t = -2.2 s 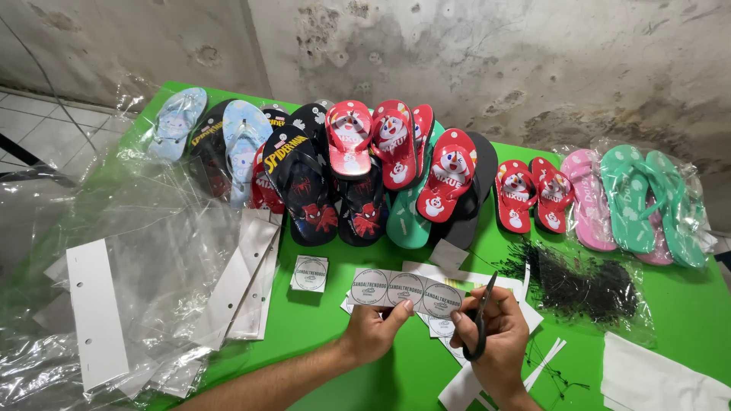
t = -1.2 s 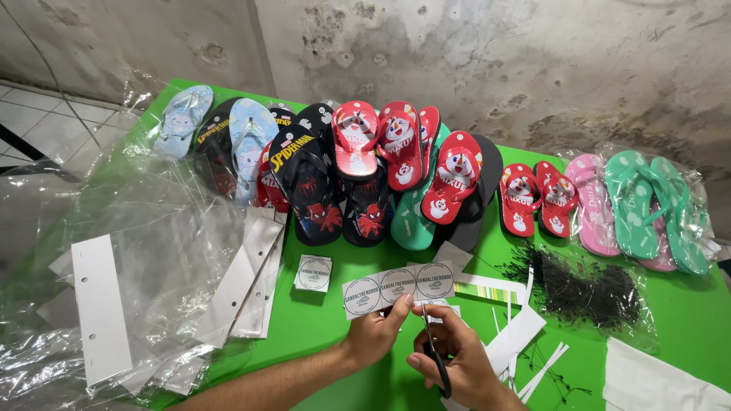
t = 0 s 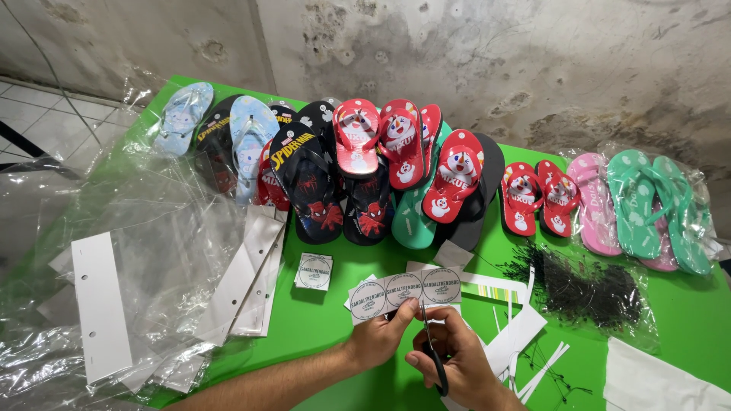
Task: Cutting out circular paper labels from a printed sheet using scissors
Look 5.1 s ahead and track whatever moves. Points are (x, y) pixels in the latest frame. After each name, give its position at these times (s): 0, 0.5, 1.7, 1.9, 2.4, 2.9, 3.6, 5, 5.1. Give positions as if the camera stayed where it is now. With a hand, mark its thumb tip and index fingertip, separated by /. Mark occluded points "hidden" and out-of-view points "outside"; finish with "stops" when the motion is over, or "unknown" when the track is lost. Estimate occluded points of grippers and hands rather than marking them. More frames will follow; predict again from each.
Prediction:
left hand: (413, 301)/(421, 315) (412, 299)/(423, 311) (412, 300)/(420, 316) (412, 300)/(421, 315) (413, 301)/(428, 301) (412, 301)/(426, 301) (411, 301)/(421, 310) (413, 310)/(414, 325) (413, 310)/(414, 325)
right hand: (408, 357)/(419, 323) (408, 356)/(420, 321) (409, 356)/(419, 324) (408, 355)/(419, 323) (407, 357)/(420, 324) (409, 356)/(437, 327) (408, 359)/(429, 288) stops

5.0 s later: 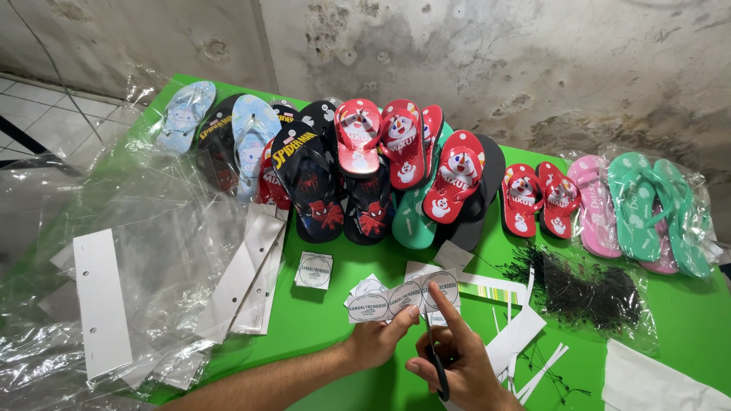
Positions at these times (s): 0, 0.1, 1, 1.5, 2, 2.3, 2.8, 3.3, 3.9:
left hand: (413, 309)/(414, 324) (413, 309)/(414, 324) (417, 305)/(410, 331) (416, 303)/(429, 307) (415, 304)/(411, 320) (417, 303)/(411, 324) (418, 310)/(417, 330) (416, 311)/(422, 327) (418, 312)/(423, 326)
right hand: (411, 365)/(434, 286) (410, 363)/(433, 287) (406, 361)/(433, 325) (406, 352)/(414, 338) (407, 350)/(413, 344) (408, 354)/(415, 356) (408, 356)/(426, 360) stops

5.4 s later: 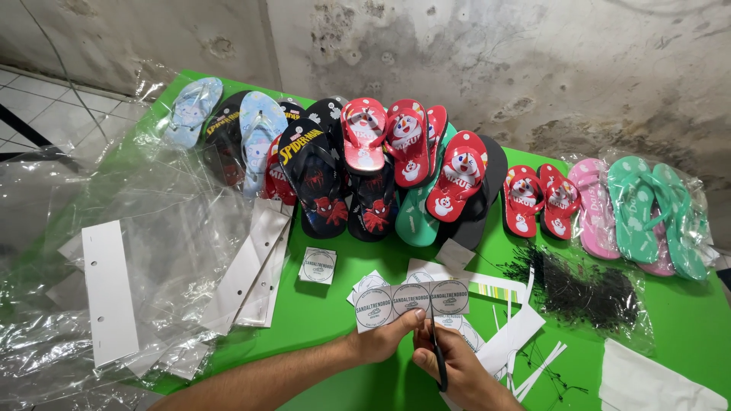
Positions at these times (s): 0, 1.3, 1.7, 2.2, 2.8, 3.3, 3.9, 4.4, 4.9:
black-handled scissors: (436, 345) outside outside outside outside outside outside stops
strip of printed round labels: (411, 303) (388, 398) (374, 405) stops
left hand: (421, 309)/(428, 322) (398, 408)/outside (388, 409)/outside (382, 407)/outside (380, 401)/outside (380, 401)/outside (378, 401)/(388, 407) (379, 403)/(384, 402) (381, 407)/(388, 403)
right hand: (415, 351)/(426, 354) outside outside outside outside outside outside outside outside

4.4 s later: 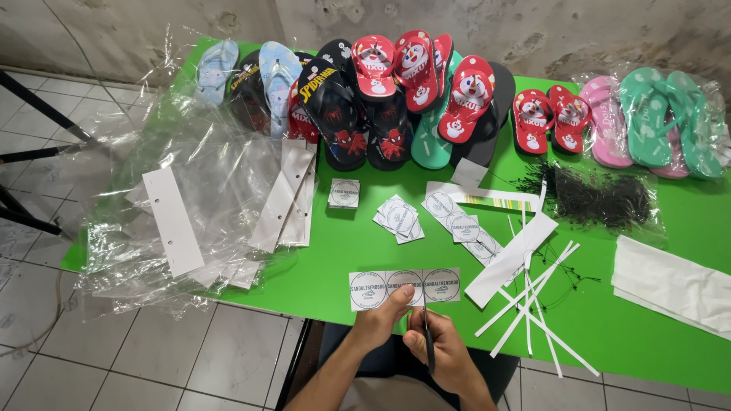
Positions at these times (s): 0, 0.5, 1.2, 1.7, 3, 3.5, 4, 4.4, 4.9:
single printed round label: hidden hidden hidden hidden hidden hidden hidden (446, 291) (480, 257)
left hand: (408, 290)/(413, 292) (410, 291)/(416, 291) (413, 292)/(424, 289) (413, 294)/(421, 295) (412, 295)/(422, 295) (412, 295)/(420, 301) (413, 295)/(402, 316) (415, 295)/(407, 317) (413, 293)/(416, 302)
right hand: (405, 333)/(422, 340) (407, 333)/(423, 341) (408, 335)/(425, 344) (407, 334)/(423, 345) (407, 331)/(417, 341) (406, 329)/(418, 341) (405, 329)/(415, 339) (407, 326)/(413, 336) (414, 318)/(416, 326)

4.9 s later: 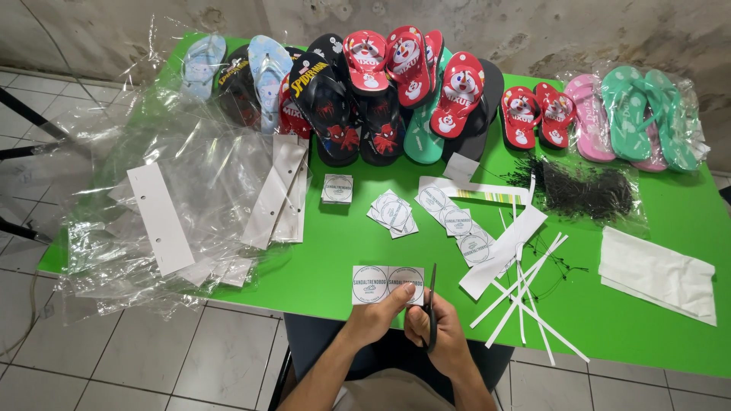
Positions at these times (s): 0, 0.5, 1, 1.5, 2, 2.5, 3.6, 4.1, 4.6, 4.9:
black-handled scissors: (431, 311) (450, 306) (464, 297) (472, 304) (422, 340) (417, 344) (415, 334) stops
strip of printed round labels: (388, 285) (397, 285) (414, 278) (412, 275) (410, 272) (406, 270) (408, 275) stops
left hand: (410, 285)/(412, 294) (405, 283)/(408, 286) (409, 283)/(407, 295) (403, 281)/(409, 287) (405, 282)/(402, 295) (400, 281)/(406, 286) (400, 282)/(409, 286) (401, 282)/(411, 278) (402, 282)/(411, 282) (402, 281)/(410, 288)
right hand: (412, 309)/(413, 318) (425, 302)/(429, 305) (439, 292)/(443, 299) (448, 295)/(451, 299) (396, 338)/(412, 348) (391, 346)/(409, 352) (392, 333)/(405, 342) stops

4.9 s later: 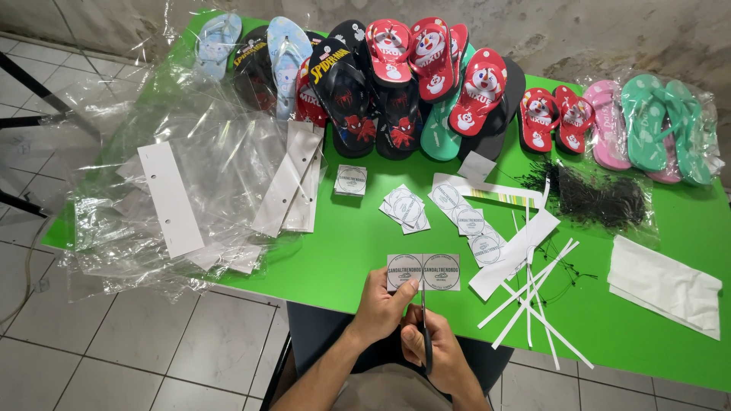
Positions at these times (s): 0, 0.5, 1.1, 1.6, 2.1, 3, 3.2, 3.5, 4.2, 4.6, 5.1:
left hand: (417, 278)/(423, 285) (418, 281)/(418, 291) (420, 282)/(426, 288) (420, 283)/(425, 289) (419, 283)/(424, 290) (420, 285)/(420, 296) (420, 286)/(419, 298) (420, 286)/(420, 298) (421, 287)/(422, 298) (416, 282)/(411, 295) (417, 280)/(412, 297)

